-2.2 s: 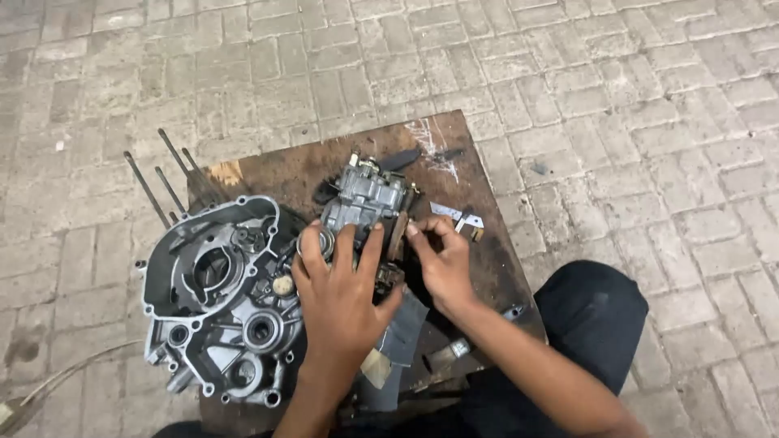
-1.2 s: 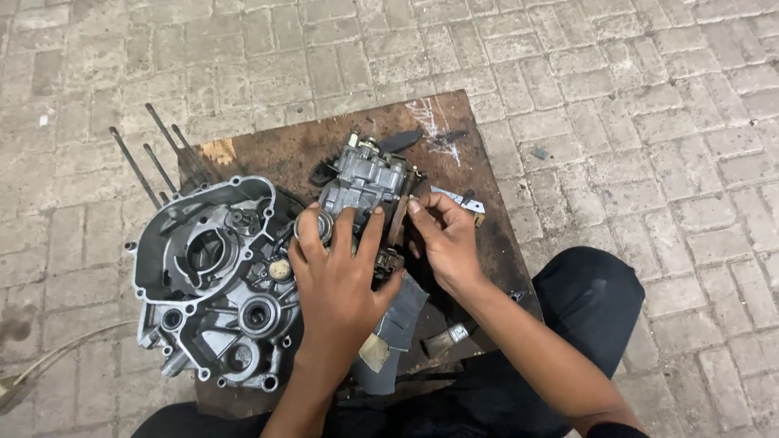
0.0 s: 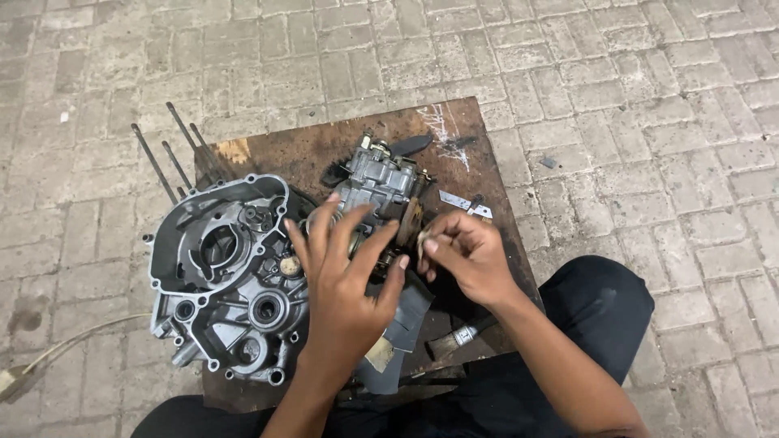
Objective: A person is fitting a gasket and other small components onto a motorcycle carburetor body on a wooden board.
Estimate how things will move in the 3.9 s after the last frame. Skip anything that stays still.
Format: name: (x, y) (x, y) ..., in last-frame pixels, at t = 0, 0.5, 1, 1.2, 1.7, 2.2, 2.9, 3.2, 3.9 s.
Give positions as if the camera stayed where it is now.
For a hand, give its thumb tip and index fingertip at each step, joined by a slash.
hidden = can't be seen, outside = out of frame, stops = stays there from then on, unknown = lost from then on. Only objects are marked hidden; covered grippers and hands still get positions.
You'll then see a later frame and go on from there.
small folded piece of sandpaper: (422, 240) (413, 269) (412, 254) (451, 236) (416, 238) (419, 227) stops
left hand: (405, 259)/(396, 229) (413, 272)/(415, 276) (401, 277)/(404, 284) (401, 272)/(403, 259) (414, 277)/(399, 210) (410, 274)/(398, 214) stops
right hand: (426, 245)/(431, 245) (418, 275)/(412, 269) (427, 270)/(413, 252) (450, 234)/(449, 229) (421, 229)/(419, 231) (428, 221)/(424, 218) (430, 221)/(426, 220) (429, 225)/(424, 224) (427, 216)/(425, 221)

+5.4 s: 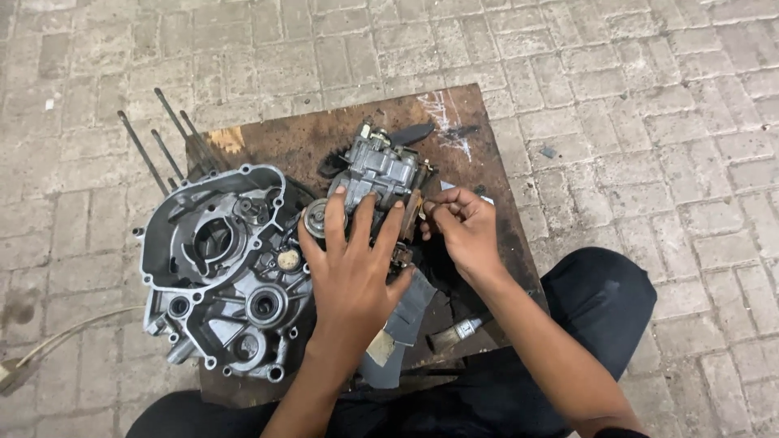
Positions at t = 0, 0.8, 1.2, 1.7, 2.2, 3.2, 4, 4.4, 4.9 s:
right hand: (430, 205)/(429, 208) (436, 218)/(427, 216) (433, 209)/(429, 209) (432, 217)/(426, 220) (434, 214)/(429, 219) (427, 222)/(428, 225) (425, 226)/(427, 228) (427, 220)/(428, 224) (429, 216)/(431, 220)

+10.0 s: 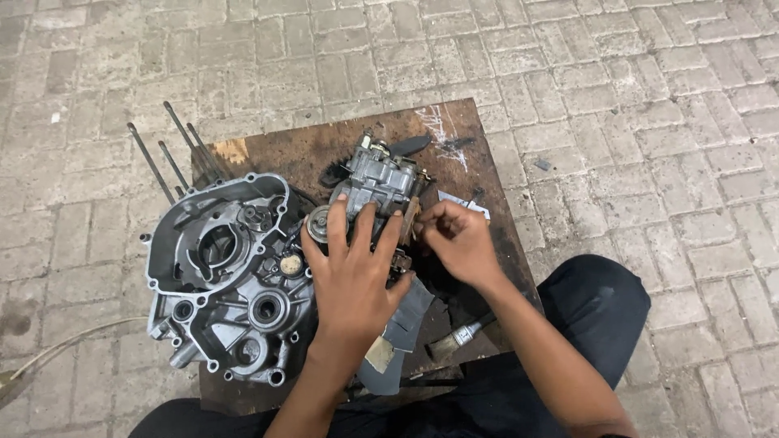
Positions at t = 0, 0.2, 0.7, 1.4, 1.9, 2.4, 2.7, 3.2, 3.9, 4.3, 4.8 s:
right hand: (425, 226)/(421, 229) (423, 230)/(419, 228) (421, 236)/(418, 238) (423, 227)/(430, 231) (428, 229)/(429, 233) (418, 236)/(425, 242) (420, 232)/(426, 236) (423, 228)/(429, 232) (413, 238)/(422, 243) (414, 236)/(423, 239) (409, 243)/(417, 243)

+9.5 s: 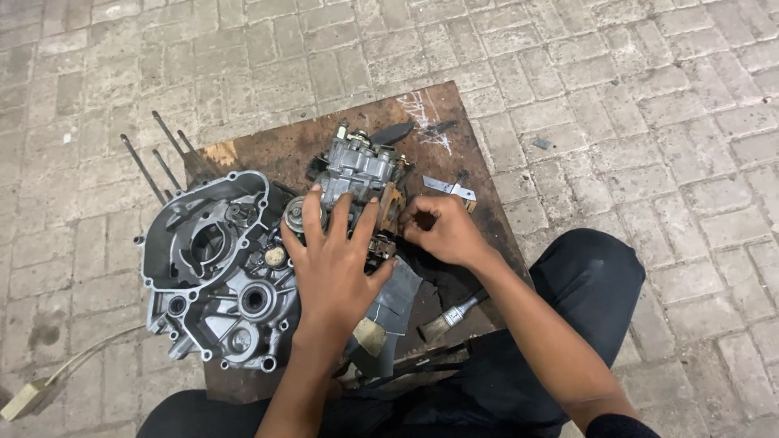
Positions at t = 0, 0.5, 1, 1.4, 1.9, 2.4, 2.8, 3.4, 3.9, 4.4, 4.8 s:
small folded piece of sandpaper: (400, 227) (397, 228) (398, 229) (396, 224) (396, 233) (396, 228) (393, 231) (397, 231) (407, 210) (399, 228) (398, 219)
right hand: (403, 227)/(407, 230) (399, 230)/(405, 233) (398, 229)/(403, 230) (402, 223)/(397, 223) (396, 233)/(403, 236) (399, 225)/(397, 228) (400, 228)/(397, 230) (396, 230)/(417, 234) (411, 214)/(416, 211) (401, 235)/(397, 216) (398, 222)/(389, 219)

